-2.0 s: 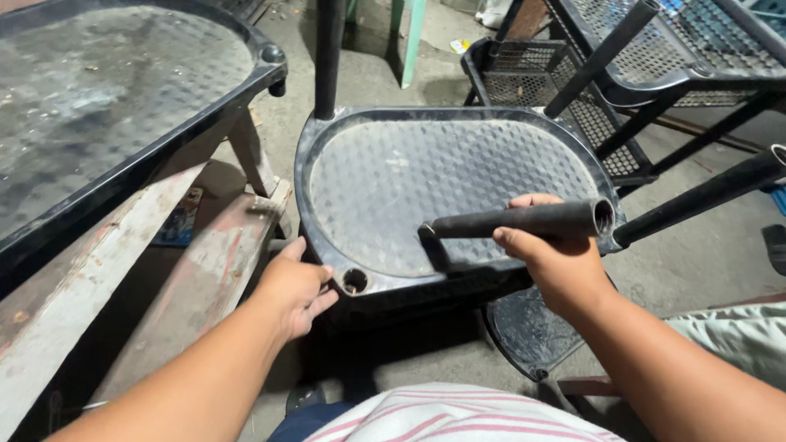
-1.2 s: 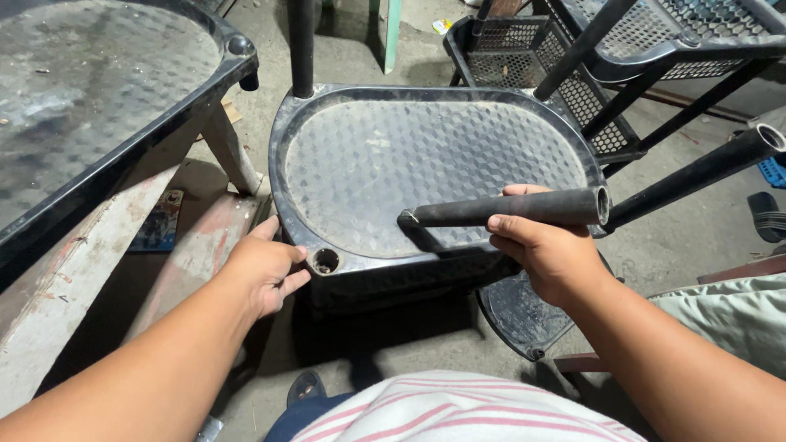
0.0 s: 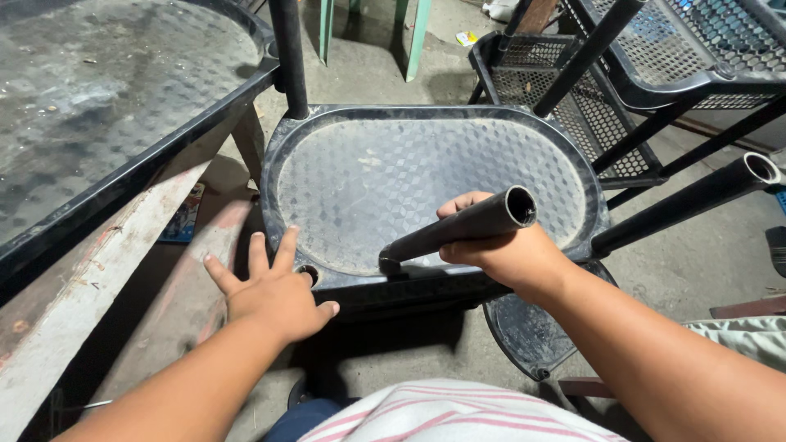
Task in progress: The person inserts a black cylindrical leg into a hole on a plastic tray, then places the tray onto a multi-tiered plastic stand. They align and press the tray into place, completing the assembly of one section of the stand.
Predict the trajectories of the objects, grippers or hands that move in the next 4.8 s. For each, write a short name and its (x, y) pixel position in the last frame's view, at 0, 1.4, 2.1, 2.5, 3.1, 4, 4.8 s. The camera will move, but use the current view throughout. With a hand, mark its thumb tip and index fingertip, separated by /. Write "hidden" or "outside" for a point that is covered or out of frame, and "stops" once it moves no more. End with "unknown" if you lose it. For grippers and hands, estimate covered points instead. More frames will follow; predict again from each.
left hand: (332, 313)/(303, 290) (305, 298)/(303, 296) (300, 290)/(309, 288) (294, 290)/(307, 280) (299, 298)/(312, 288) (294, 291)/(302, 293) (303, 290)/(305, 286)

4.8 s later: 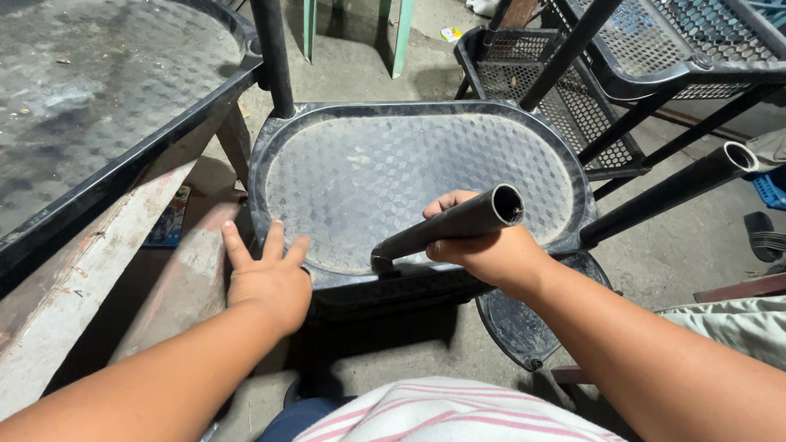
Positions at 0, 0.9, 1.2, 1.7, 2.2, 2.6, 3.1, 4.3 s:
black plastic tube leg: (447, 228) (441, 233) (441, 231) (435, 226) (426, 227) (425, 224) (429, 221) (432, 226)
left hand: (289, 295)/(291, 290) (289, 295)/(293, 287) (282, 294)/(287, 295) (288, 302)/(296, 286) (286, 303)/(295, 298) (286, 308)/(296, 310) (294, 304)/(301, 302) (293, 293)/(295, 291)
right hand: (428, 255)/(426, 223) (425, 262)/(422, 229) (424, 261)/(422, 229) (419, 254)/(418, 224) (409, 256)/(411, 226) (408, 253)/(408, 221) (413, 251)/(411, 221) (412, 256)/(412, 229)

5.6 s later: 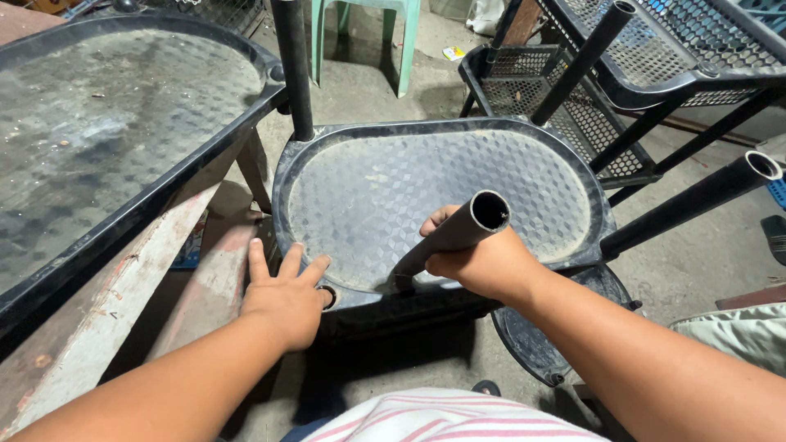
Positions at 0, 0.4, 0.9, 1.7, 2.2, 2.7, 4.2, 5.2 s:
black plastic tube leg: (448, 239) (449, 240) (458, 246) (467, 293) (467, 296) (463, 289) (445, 279) (455, 275)
left hand: (301, 316)/(322, 303) (309, 316)/(315, 314) (317, 322)/(318, 299) (300, 310)/(300, 307) (293, 300)/(301, 292) (317, 304)/(313, 301) (311, 314)/(310, 310) (273, 301)/(253, 298)
right hand: (429, 271)/(427, 240) (429, 271)/(428, 244) (438, 277)/(434, 249) (438, 311)/(428, 276) (439, 314)/(431, 281) (435, 311)/(428, 276) (426, 302)/(416, 271) (430, 295)/(425, 270)

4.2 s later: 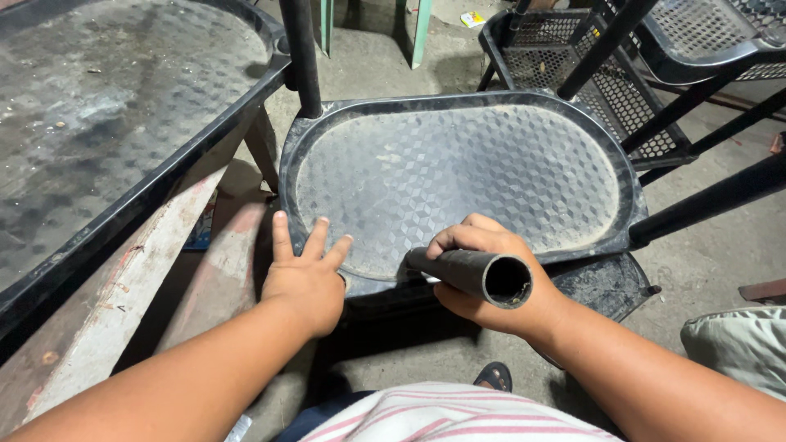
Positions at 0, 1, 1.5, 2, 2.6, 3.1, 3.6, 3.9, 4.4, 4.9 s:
black plastic tube leg: (465, 269) (476, 264) (472, 269) (469, 272) (471, 273) (473, 272) (459, 236) (425, 228) (404, 206) (401, 220)
left hand: (325, 300)/(324, 295) (286, 287)/(266, 283) (330, 329)/(330, 294) (316, 309)/(325, 299) (315, 300)/(314, 294) (284, 281)/(290, 264) (320, 313)/(319, 271) (325, 316)/(319, 272) (331, 285)/(326, 251) (297, 324)/(261, 325)
right hand: (444, 292)/(435, 260) (449, 284)/(443, 258) (448, 292)/(439, 260) (447, 292)/(437, 260) (446, 292)/(440, 260) (450, 293)/(445, 260) (442, 249)/(441, 217) (412, 239)/(409, 216) (382, 228)/(384, 206) (378, 255)/(372, 219)

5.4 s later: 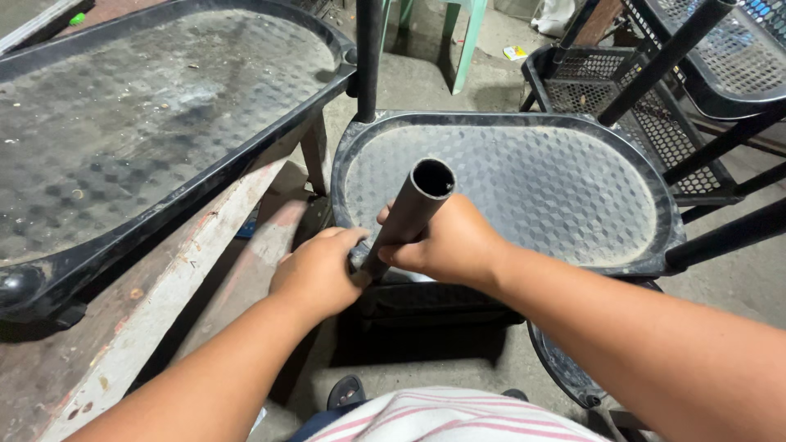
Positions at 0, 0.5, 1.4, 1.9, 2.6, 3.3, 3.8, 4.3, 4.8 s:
black plastic tube leg: (404, 221) (385, 220) (387, 232) (383, 235) (380, 238) (399, 232) (401, 246) (396, 245) (361, 241)
left hand: (366, 279)/(366, 236) (389, 279)/(381, 252) (388, 281)/(378, 263) (389, 279)/(369, 263) (387, 279)/(368, 261) (341, 301)/(355, 252) (342, 287)/(355, 257) (340, 299)/(354, 256) (346, 309)/(358, 264)
right hand: (385, 258)/(386, 224) (384, 247)/(365, 196) (380, 256)/(363, 209) (306, 170)/(332, 182) (316, 208)/(332, 184) (386, 233)/(385, 214) (380, 236)/(385, 224) (368, 238)/(373, 225) (392, 262)/(390, 204)

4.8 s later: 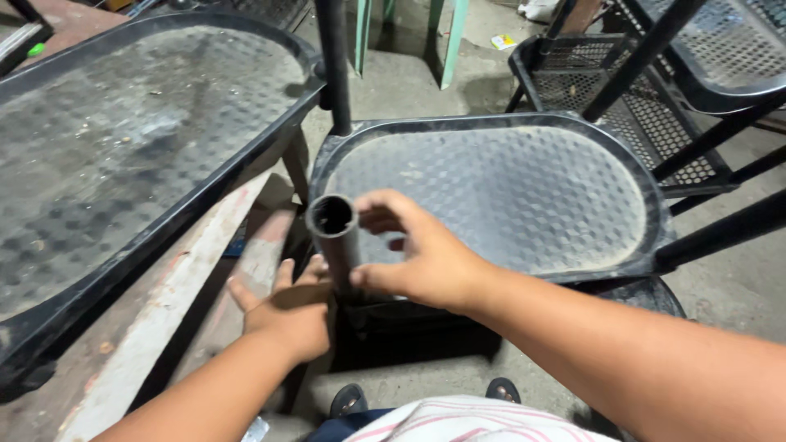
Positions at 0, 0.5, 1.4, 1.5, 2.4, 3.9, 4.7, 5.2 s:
black plastic tube leg: (340, 252) (289, 258) (426, 236) (351, 250) (454, 138) (585, 178) stops
black plastic tube leg: (729, 230) outside (657, 191) (665, 195) (627, 259) (710, 203) (761, 258) (763, 262)
black tiered stand with oval tray: (486, 201) (495, 201) (471, 192) (473, 192) (529, 186) (507, 190) stops
left hand: (327, 324)/(338, 276) (339, 338)/(326, 329) (484, 277)/(465, 295) (473, 263)/(449, 272) (493, 269)/(445, 219) (554, 314)/(563, 288) (561, 323)/(564, 301) (587, 354)/(585, 319)
right hand: (361, 278)/(356, 217) (569, 232)/(564, 225) (651, 210)/(647, 189) (652, 216)/(654, 198) (606, 279)/(625, 263) (717, 198)/(728, 192) (744, 272)/(760, 257) (747, 272)/(758, 260)

